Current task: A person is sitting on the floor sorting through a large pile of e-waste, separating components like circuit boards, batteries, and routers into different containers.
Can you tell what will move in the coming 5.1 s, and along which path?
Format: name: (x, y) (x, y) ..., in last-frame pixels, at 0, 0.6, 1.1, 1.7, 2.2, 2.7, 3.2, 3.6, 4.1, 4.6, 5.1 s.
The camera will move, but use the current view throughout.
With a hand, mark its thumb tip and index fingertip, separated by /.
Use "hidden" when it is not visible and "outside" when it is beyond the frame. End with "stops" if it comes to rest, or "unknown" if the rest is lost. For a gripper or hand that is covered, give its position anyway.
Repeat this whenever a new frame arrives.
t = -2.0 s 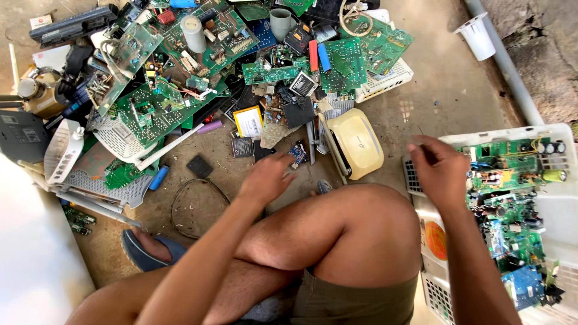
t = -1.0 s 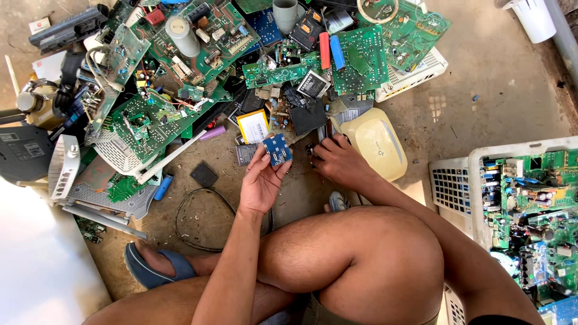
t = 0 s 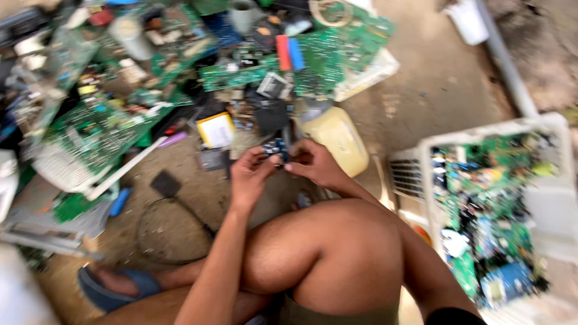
small blue circuit board: (275, 150) (451, 158) (444, 193) hidden hidden hidden hidden hidden hidden hidden hidden
black power adapter with looped cable: (235, 163) (235, 163) (235, 163) (235, 163) (232, 161) (181, 170) (144, 211) (124, 231) (136, 295) hidden outside
left hand: (273, 159)/(267, 150) (331, 175)/(327, 150) (222, 184)/(238, 171) (245, 185)/(240, 182) (242, 172)/(219, 153) (184, 182)/(166, 162) (138, 221)/(124, 216) (101, 266)/(97, 226) (135, 263)/(171, 256) unknown
right hand: (286, 168)/(291, 154) (445, 174)/(452, 160) (444, 197)/(443, 187) (445, 190)/(452, 187) (252, 162)/(251, 143) (235, 207)/(234, 187) (194, 234)/(202, 220) (161, 224)/(155, 209) (161, 243)/(140, 244) (130, 244)/(128, 181) (167, 206)/(164, 157)

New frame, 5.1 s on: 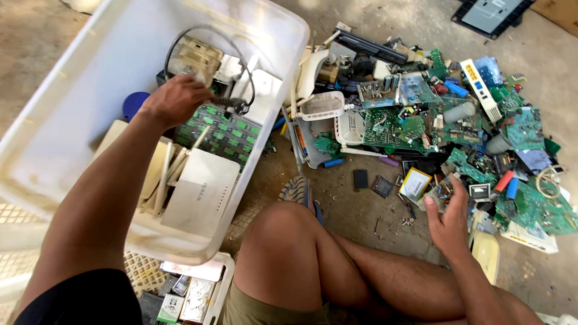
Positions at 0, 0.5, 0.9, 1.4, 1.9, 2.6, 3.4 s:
black power adapter with looped cable: (185, 86) (209, 132) (193, 126) stops
black phone battery: (360, 179) (360, 179) (360, 179) (360, 181) (353, 180) (425, 167) (452, 182)
dark phone battery with printed label: (382, 187) (382, 187) (375, 187) (385, 195) (459, 185) (467, 190) (477, 190)
left hand: (207, 103)/(213, 98) (211, 141)/(215, 138) (248, 103)/(241, 104) (368, 180)/(369, 170) (355, 193)/(356, 176) (434, 176)/(430, 178) (462, 181)/(464, 181)
right hand: (430, 199)/(452, 177) (393, 212)/(394, 203) (376, 194)/(382, 177) (396, 196)/(393, 194) (471, 194)/(475, 188) (485, 197)/(482, 195) (483, 195)/(486, 186)

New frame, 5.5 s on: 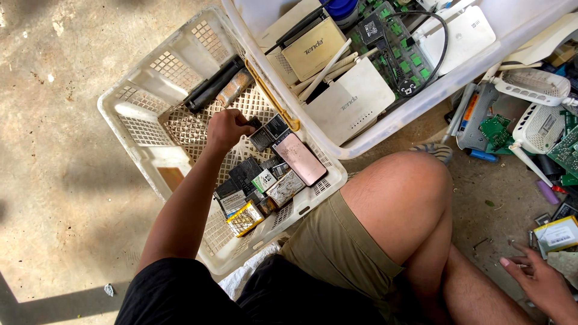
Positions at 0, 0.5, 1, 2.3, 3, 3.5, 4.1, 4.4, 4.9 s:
black phone battery: (254, 124) (258, 135) (274, 168) hidden hidden hidden hidden hidden hidden
long black laptop battery: hidden hidden hidden hidden hidden hidden hidden (554, 206) outside
large green circuit board: (572, 146) (572, 146) (572, 146) (572, 146) (572, 146) (572, 146) (559, 164) (544, 177) (495, 210)
beige board with black components: hidden hidden hidden (528, 242) (442, 204) (418, 204) stops
left hand: (252, 130)/(245, 124) (250, 134)/(249, 131) (270, 168)/(270, 165) (535, 246)/(533, 237) (449, 191)/(449, 182) (546, 151)/(532, 152) (534, 152)/(519, 147) (514, 146)/(493, 136) (489, 175)/(477, 165)

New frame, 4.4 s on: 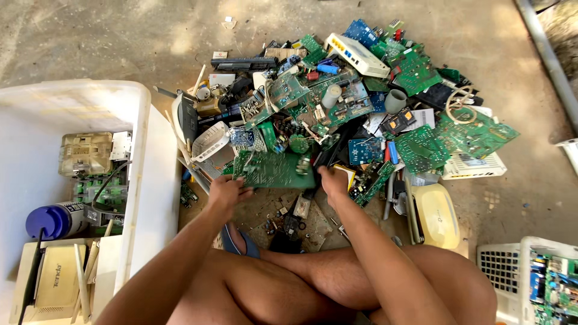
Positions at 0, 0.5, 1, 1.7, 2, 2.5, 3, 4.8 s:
long black laptop battery: (325, 155) (374, 199) (336, 159) (290, 169) (277, 172) (287, 171) (294, 169) outside
large green circuit board: (275, 170) (288, 208) stops
left hand: (239, 178)/(233, 179) (257, 199)/(254, 196) (259, 150)/(273, 152) (261, 161)/(263, 150) (249, 157)/(252, 137) (274, 168)/(279, 145) (283, 170)/(286, 157) outside
right hand: (322, 169)/(323, 175) (377, 203)/(382, 205) (365, 197)/(351, 173) (315, 207)/(316, 180) (303, 218)/(321, 185) (306, 213)/(312, 200) (309, 214)/(315, 186) unknown

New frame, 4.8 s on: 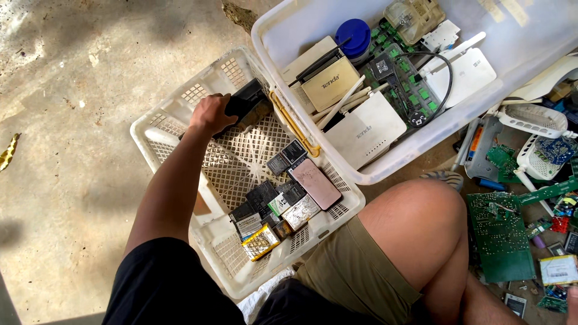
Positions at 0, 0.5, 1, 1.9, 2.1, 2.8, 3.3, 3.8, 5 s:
long black laptop battery: (237, 104) (237, 108) (222, 120) stops
white vented router shell with antenna: (533, 117) (533, 117) (533, 117) (533, 117) (533, 117) outside outside outside outside
left hand: (234, 121)/(230, 101) (232, 122)/(226, 110) (230, 83)/(229, 97) (480, 136)/(461, 129) (489, 137)/(477, 116) outside outside outside outside

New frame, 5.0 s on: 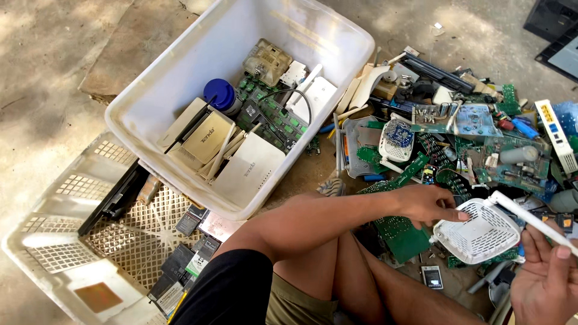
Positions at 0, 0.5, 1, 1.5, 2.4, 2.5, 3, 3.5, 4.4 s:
white vented router shell with antenna: (476, 231) (474, 179) outside (297, 103) (301, 101) (301, 101) (301, 101) hidden hidden
dark blue circuit board with ports: (400, 135) (400, 135) (400, 135) (400, 135) (400, 135) (400, 135) (402, 133) (466, 205) (538, 277)
left hand: (467, 213)/(452, 215) (456, 179)/(451, 160) (332, 15)/outside (285, 128)/(284, 131) (401, 134)/(386, 126) (406, 146)/(386, 124) (413, 152)/(390, 125) (466, 189)/(476, 208) (493, 225)/(497, 238)
right hand: (559, 246)/(559, 233) (520, 244)/(520, 225) (486, 234)/(473, 214) (471, 231)/(459, 216) (465, 232)/(454, 218) (474, 233)/(461, 218) (504, 239)/(490, 220) (474, 240)/(524, 218) (513, 287)/(576, 278)

